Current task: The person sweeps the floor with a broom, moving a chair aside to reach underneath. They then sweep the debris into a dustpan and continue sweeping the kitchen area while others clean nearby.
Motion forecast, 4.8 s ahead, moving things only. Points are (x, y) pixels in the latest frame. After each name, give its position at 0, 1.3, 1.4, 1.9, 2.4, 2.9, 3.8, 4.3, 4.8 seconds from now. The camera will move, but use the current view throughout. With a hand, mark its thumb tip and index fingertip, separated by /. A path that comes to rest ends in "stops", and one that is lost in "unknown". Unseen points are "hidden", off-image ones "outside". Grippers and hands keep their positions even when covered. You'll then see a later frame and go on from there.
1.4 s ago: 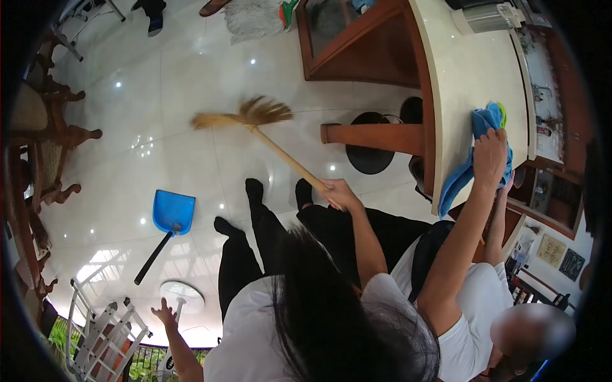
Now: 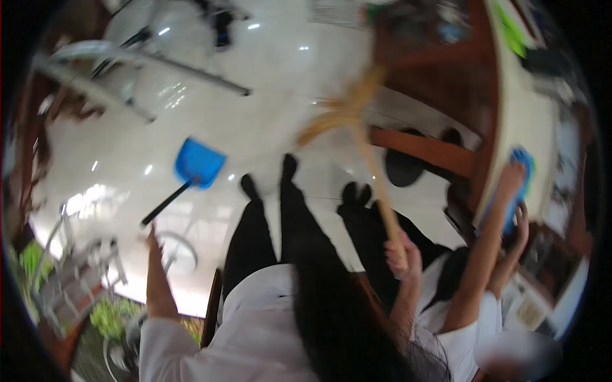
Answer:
straw broom: (363, 143) (418, 110) (408, 96) (350, 87) (341, 113) (372, 114) (247, 144) (312, 153) (249, 119)
blue dustpan with black handle: (198, 167) (228, 162) (231, 158) (241, 125) (238, 125) (235, 142) (227, 139) (214, 145) (202, 159)
left hand: (153, 223)/(143, 227) (167, 238)/(165, 241) (170, 230)/(168, 232) (180, 176)/(180, 179) (186, 166)/(182, 171) (192, 175)/(186, 177) (198, 156)/(189, 155) (170, 183)/(163, 182) (166, 220)/(161, 223)
right hand: (403, 234)/(393, 226) (426, 130)/(425, 131) (486, 168)/(487, 167) (425, 168)/(420, 154) (354, 164)/(352, 160) (363, 165)/(361, 164) (290, 195)/(290, 191) (326, 212)/(325, 208) (352, 206)/(350, 194)

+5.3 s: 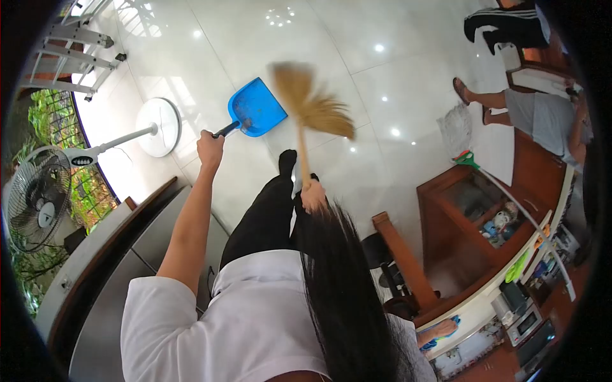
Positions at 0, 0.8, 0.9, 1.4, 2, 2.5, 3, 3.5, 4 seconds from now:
straw broom: (301, 124) (362, 40) (330, 54) (321, 47) (259, 157) (249, 44) (207, 63) (145, 39) (187, 129)
blue dustpan with black handle: (253, 111) (256, 97) (254, 92) (240, 103) (232, 173) (230, 163) (201, 121) (196, 145) (185, 173)
left hand: (220, 135)/(211, 136) (219, 152)/(215, 160) (225, 143)/(219, 151) (222, 162)/(215, 168) (232, 206)/(227, 211) (238, 221)/(238, 226) (208, 176)/(209, 183) (221, 197)/(225, 204) (204, 195)/(208, 204)
right hand: (310, 185)/(311, 185) (368, 84)/(370, 84) (344, 110)/(345, 110) (449, 104)/(439, 90) (315, 186)/(307, 176) (399, 65)/(388, 47) (257, 60)/(258, 60) outside (211, 88)/(217, 85)

